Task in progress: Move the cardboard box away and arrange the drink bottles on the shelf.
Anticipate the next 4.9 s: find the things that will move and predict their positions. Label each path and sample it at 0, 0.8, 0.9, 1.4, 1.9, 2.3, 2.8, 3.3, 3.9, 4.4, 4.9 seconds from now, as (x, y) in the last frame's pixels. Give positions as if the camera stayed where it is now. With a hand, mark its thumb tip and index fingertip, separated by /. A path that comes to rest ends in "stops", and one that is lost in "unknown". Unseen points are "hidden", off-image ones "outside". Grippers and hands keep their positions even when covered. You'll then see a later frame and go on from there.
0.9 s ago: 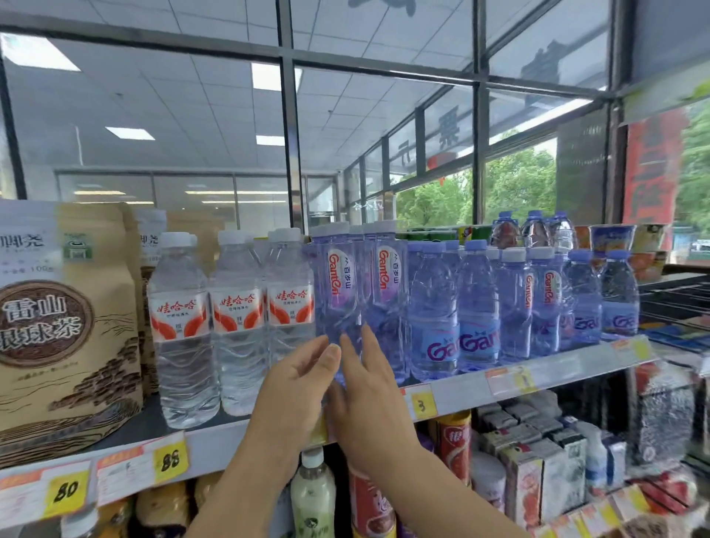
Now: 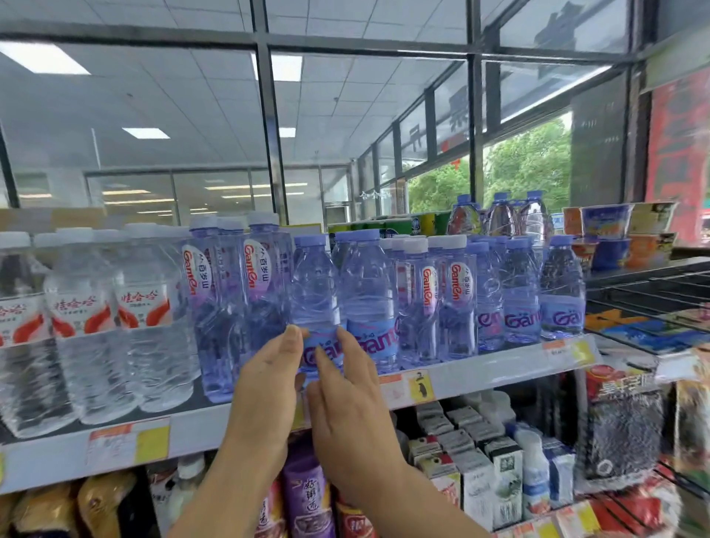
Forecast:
left hand: (295, 324)/(317, 325) (343, 333)/(368, 337) (347, 330)/(372, 336) (390, 316)/(409, 318) (436, 307)/(449, 306) (387, 344)/(395, 335) (106, 497)/(223, 426) outside outside unknown
right hand: (315, 377)/(317, 343) (384, 372)/(395, 338) (398, 367)/(405, 332) (463, 358)/(461, 326) (462, 365)/(449, 329) (431, 390)/(417, 347) (310, 472)/(319, 392) outside/(199, 510) outside outside outside

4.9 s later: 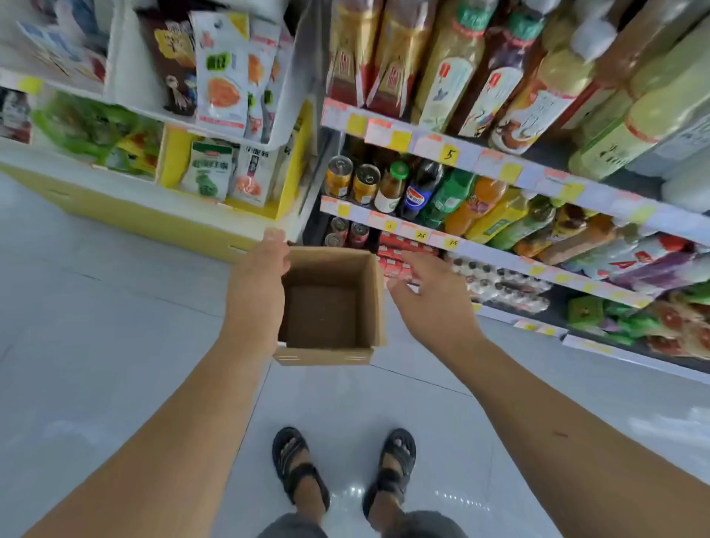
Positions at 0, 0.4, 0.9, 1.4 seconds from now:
open brown cardboard box: (327, 306) (322, 306) (311, 312) (246, 299)
left hand: (283, 235)/(291, 234) (271, 285)/(281, 292) (248, 295)/(258, 310) (171, 279)/(182, 299)
right hand: (394, 278)/(396, 254) (363, 306)/(367, 283) (361, 318)/(354, 302) (286, 314)/(283, 300)

